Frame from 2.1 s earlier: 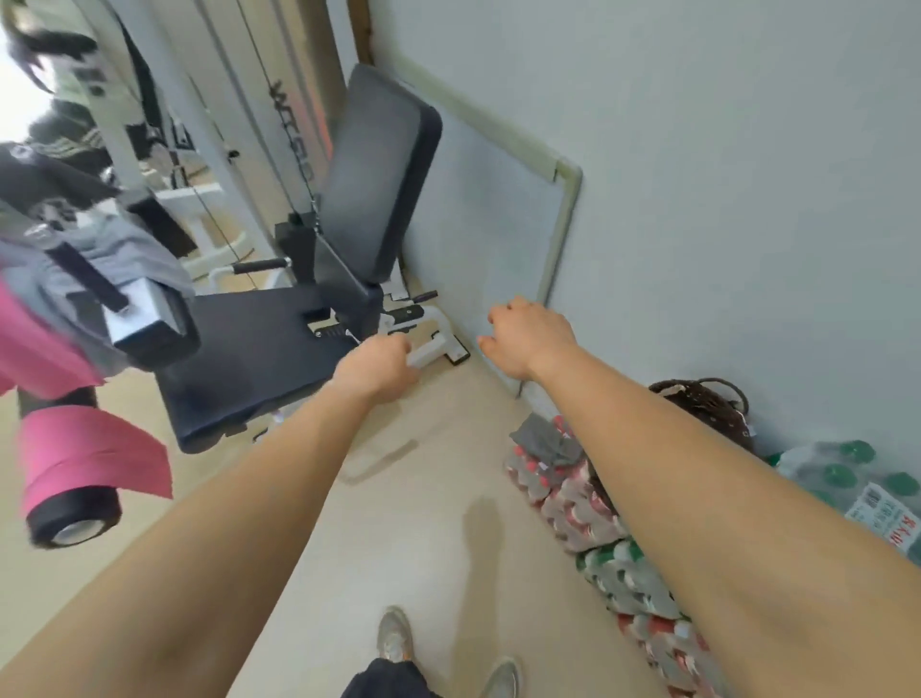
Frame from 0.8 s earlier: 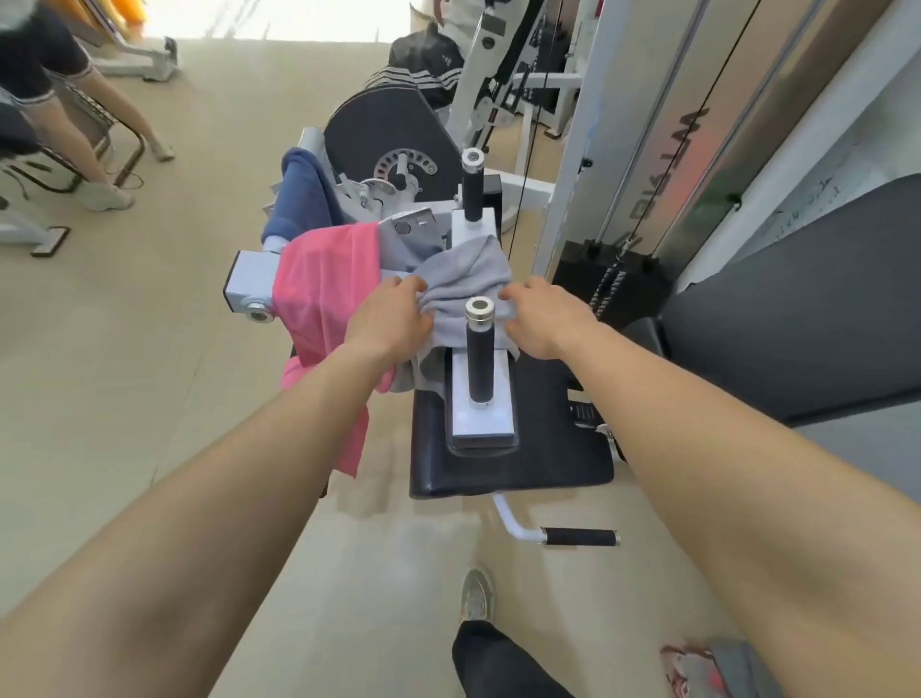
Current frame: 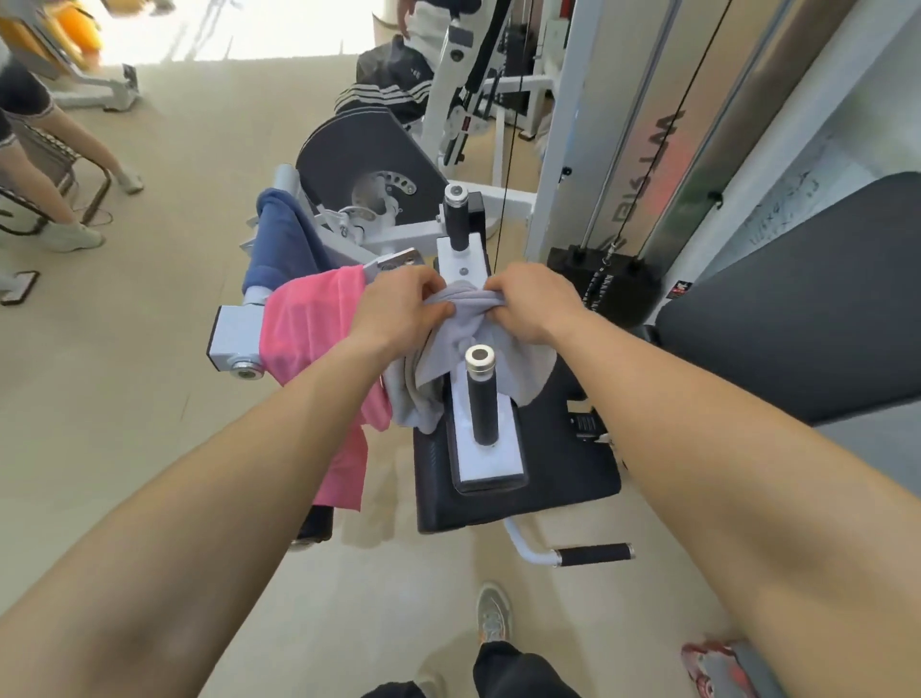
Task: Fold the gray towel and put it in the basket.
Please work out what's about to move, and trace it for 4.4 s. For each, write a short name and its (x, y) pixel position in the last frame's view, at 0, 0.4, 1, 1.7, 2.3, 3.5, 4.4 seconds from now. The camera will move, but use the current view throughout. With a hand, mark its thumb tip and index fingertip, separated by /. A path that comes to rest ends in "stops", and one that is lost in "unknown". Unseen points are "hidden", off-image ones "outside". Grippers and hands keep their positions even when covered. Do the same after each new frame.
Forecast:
gray towel: (460, 338) (585, 319) outside hidden hidden outside outside
left hand: (452, 304)/(444, 295) (612, 291)/(583, 279) outside unknown
right hand: (499, 308)/(492, 313) (672, 315)/(663, 322) outside unknown

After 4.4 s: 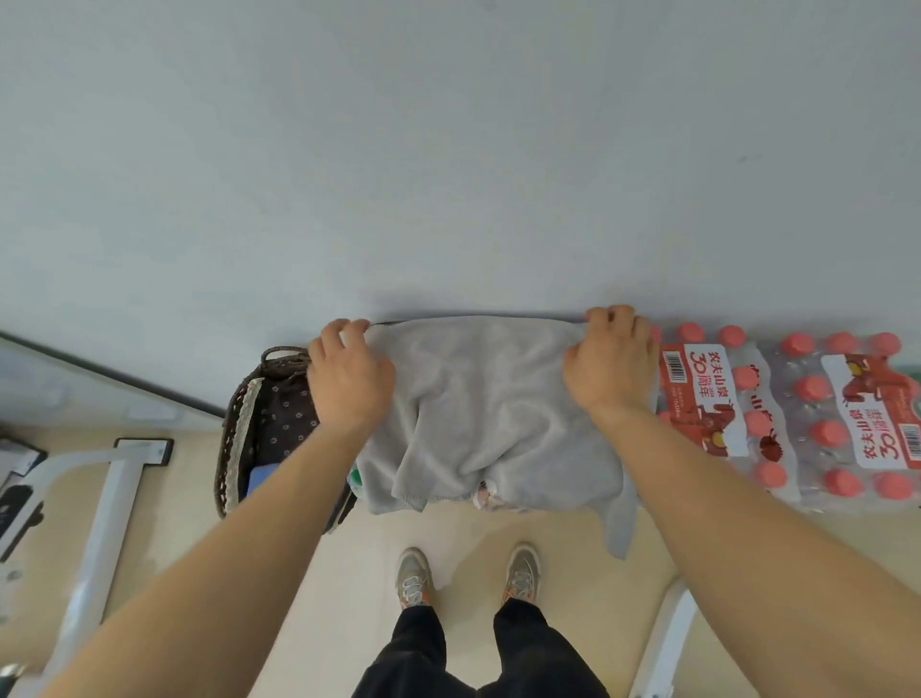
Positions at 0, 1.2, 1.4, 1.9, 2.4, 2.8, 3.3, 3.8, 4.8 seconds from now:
gray towel: (489, 413) (493, 414) (493, 408) (512, 396) (566, 428) (593, 424) (584, 385) (554, 383) (568, 411)
left hand: (374, 365)/(360, 333) (536, 399)/(536, 377) (593, 397)/(595, 379) (643, 387)/(663, 367) (712, 327)/(708, 333) (719, 299)/(717, 310) (751, 372)/(753, 304) (712, 385)/(723, 351) (406, 392)/(383, 351)
right hand: (586, 354)/(594, 333) (641, 408)/(652, 386) (627, 405)/(668, 387) (658, 385)/(652, 388) (695, 396)/(698, 408) (746, 453)/(751, 464) (821, 447)/(811, 448) (722, 437)/(723, 392) (459, 408)/(468, 355)

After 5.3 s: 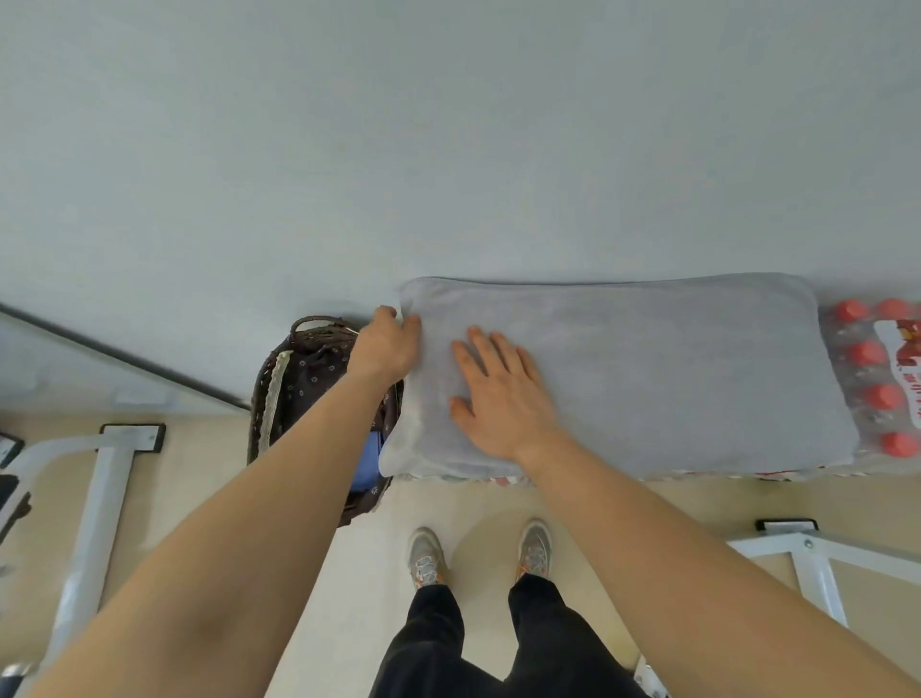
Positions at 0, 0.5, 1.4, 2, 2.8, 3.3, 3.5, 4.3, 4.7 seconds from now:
gray towel: (612, 377) (604, 379) (582, 386) (662, 392) (677, 396) (673, 392) (670, 389) (686, 377) (692, 373)
left hand: (413, 313)/(391, 312) (403, 318)/(394, 328) (347, 268)/(365, 255) (616, 233)/(635, 219) (791, 272)/(796, 269) (789, 295)/(804, 273) (775, 339)/(788, 305) (835, 511)/(827, 474) (839, 481)/(849, 474)
right hand: (456, 397)/(462, 341) (382, 420)/(409, 398) (433, 449)/(436, 434) (724, 456)/(734, 463) (845, 473)/(843, 457) (820, 481)/(833, 471) (819, 459)/(836, 456) (841, 469)/(849, 469) (891, 476)/(883, 452)

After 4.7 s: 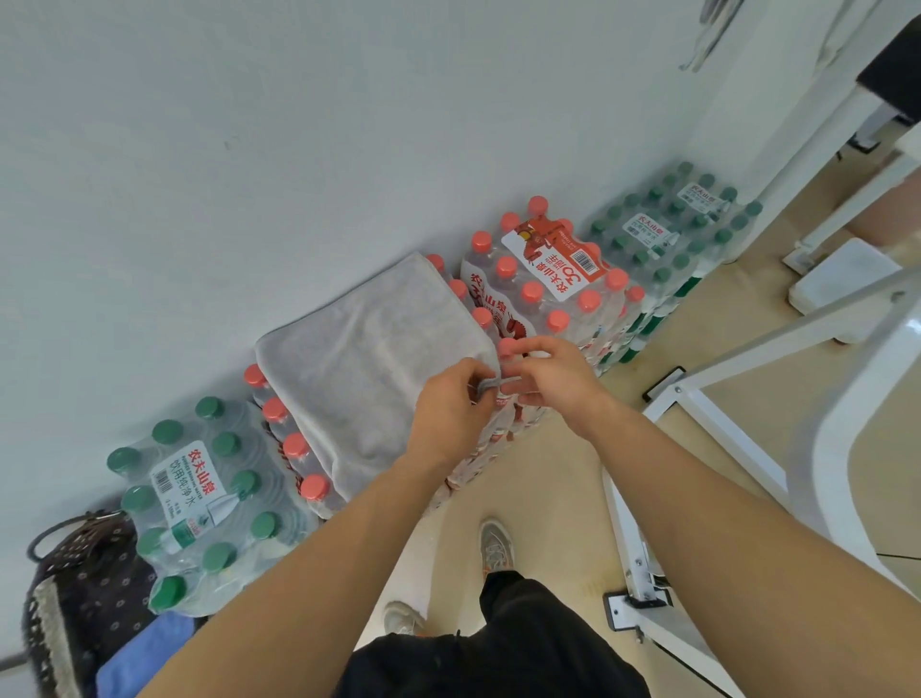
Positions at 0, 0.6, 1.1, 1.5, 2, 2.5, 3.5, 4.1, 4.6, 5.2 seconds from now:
gray towel: (374, 371) (368, 369) (360, 360) (352, 335) (237, 205) (243, 276) (345, 424) (339, 387) (346, 385) (354, 386)
left hand: (491, 392)/(491, 384) (461, 371)/(452, 362) (405, 442)/(395, 435) (229, 392)/(243, 385) outside outside (210, 504)/(223, 517) (198, 404)/(208, 413) (267, 406)/(255, 374) (331, 383)/(276, 372)
right hand: (516, 366)/(505, 351) (470, 381)/(460, 349) (463, 285)/(464, 288) (446, 225)/(447, 229) (349, 25)/(353, 33) (338, 71)/(345, 79) (462, 354)/(460, 359) (408, 284)/(407, 286) (387, 314)/(384, 291) (366, 359)/(363, 316)

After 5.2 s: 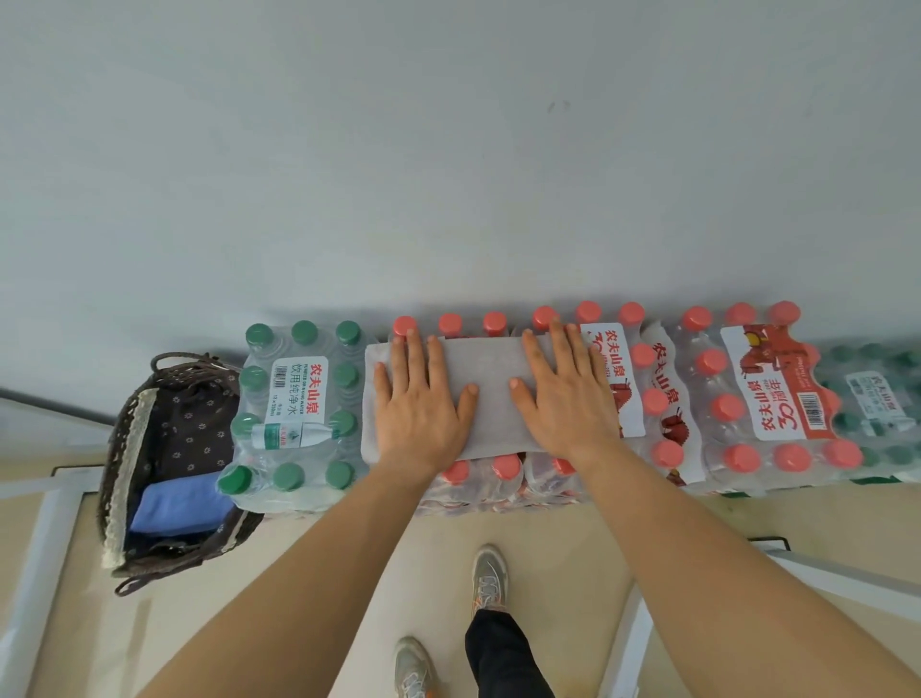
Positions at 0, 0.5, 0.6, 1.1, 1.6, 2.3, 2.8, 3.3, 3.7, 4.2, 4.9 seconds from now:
gray towel: (489, 396) (544, 391) (546, 390) (517, 394) (512, 394) (394, 395) (375, 387) (382, 386) (431, 396) (433, 399) (445, 400)
left hand: (471, 381)/(426, 338) (517, 377)/(474, 336) (516, 377)/(475, 335) (417, 386)/(393, 359) (414, 378)/(404, 376) (292, 354)/(290, 360) (310, 312)/(305, 324) (342, 305)/(334, 316) (429, 325)/(415, 324) (486, 374)/(474, 381) (430, 394)/(429, 345)
right hand: (517, 377)/(535, 330) (602, 369)/(618, 324) (609, 367)/(624, 323) (470, 397)/(481, 345) (451, 407)/(464, 356) (401, 423)/(415, 352) (364, 421)/(393, 353) (374, 434)/(379, 365) (460, 429)/(468, 363) (504, 425)/(497, 358) (443, 404)/(471, 354)

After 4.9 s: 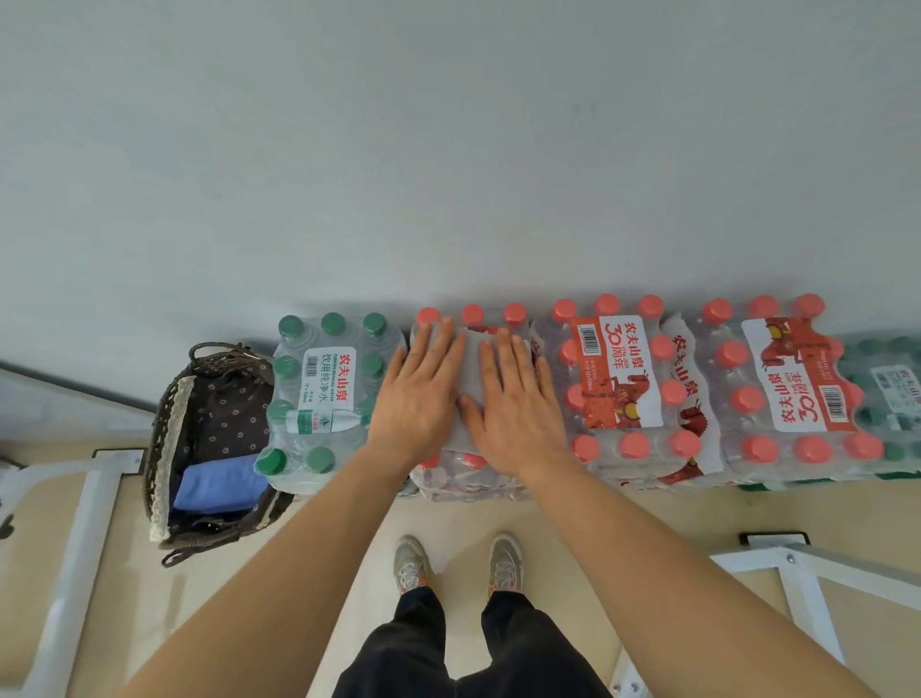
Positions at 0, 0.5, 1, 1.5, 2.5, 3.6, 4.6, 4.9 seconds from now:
gray towel: (468, 389) (461, 387) (452, 398) (467, 391) (450, 413) (453, 416) (447, 432) (312, 415)
left hand: (454, 383)/(453, 335) (451, 386)/(400, 345) (432, 378)/(442, 327) (432, 383)/(441, 331) (433, 427)/(425, 378) (435, 387)/(423, 404) (433, 426)/(399, 414) (301, 428)/(274, 399)
right hand: (466, 393)/(493, 344) (472, 392)/(482, 332) (471, 380)/(460, 342) (492, 390)/(478, 342) (466, 462)/(471, 368) (466, 386)/(478, 393) (450, 450)/(458, 401) (312, 432)/(314, 377)

